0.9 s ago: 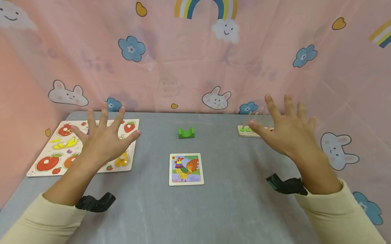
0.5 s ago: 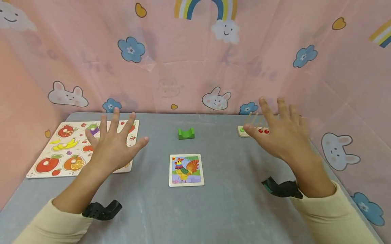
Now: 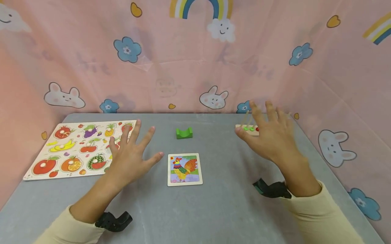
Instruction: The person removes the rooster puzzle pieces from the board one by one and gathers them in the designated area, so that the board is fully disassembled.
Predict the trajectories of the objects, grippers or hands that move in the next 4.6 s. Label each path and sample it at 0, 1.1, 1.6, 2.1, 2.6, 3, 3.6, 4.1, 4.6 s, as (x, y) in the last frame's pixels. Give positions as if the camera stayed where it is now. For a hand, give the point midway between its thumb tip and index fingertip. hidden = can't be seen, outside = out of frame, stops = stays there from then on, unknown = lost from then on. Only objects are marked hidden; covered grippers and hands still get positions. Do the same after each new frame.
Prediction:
left hand: (164, 140) (186, 172) (185, 176) unknown
right hand: (249, 114) (234, 123) (220, 124) (203, 127) (194, 133) (188, 140) (182, 149) (180, 158) (180, 161)

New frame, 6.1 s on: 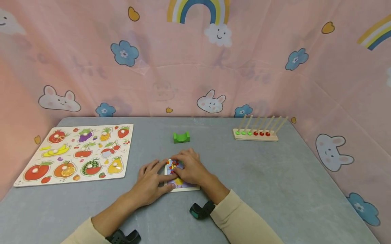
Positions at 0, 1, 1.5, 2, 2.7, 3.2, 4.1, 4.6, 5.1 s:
jigsaw piece with sun and rooster comb: (172, 164) (182, 157) (198, 154) (215, 152) (219, 156) (223, 158) stops
right hand: (177, 163) (189, 156) (205, 153) (221, 151) (226, 154) (229, 155) (229, 148) (221, 142) (206, 143)

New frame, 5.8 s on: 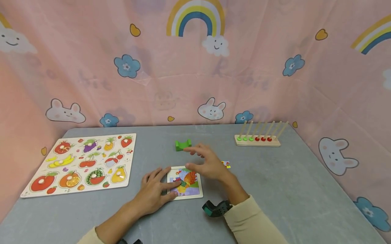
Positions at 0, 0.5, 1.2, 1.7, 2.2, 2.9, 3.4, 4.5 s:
jigsaw piece with pale blue sky: (184, 172) (184, 172) (184, 172) (184, 172) (184, 172) (184, 172) (184, 171) (193, 165)
right hand: (191, 157) (188, 162) (187, 169) (187, 172) (187, 172) (186, 172) (186, 172) (197, 165)

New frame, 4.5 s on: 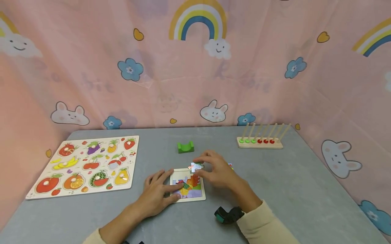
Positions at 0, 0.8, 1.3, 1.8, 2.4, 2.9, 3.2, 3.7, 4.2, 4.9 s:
jigsaw piece with pale blue sky: (195, 167) (222, 158) (238, 158) (246, 159) (247, 164) (246, 166) stops
right hand: (199, 167) (226, 158) (242, 157) (250, 158) (251, 163) (250, 165) (251, 162) (251, 155) (244, 150) (224, 151)

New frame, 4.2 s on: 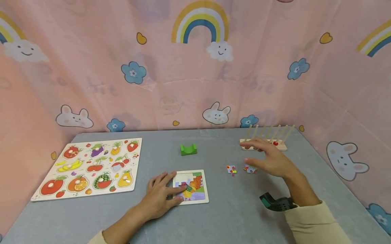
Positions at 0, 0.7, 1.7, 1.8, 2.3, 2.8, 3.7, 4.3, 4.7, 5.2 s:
right hand: (247, 152) (226, 153) (203, 161) (202, 163) (200, 170) (200, 175) stops

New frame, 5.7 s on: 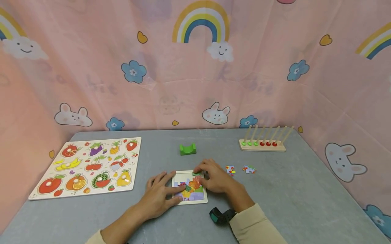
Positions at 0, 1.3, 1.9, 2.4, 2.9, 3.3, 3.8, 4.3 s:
green and orange rooster tail jigsaw piece: (198, 177) (219, 165) (242, 162) (260, 162) (268, 165) (268, 168) stops
right hand: (202, 176) (224, 164) (247, 160) (264, 161) (272, 163) (272, 165) (272, 166) (272, 161)

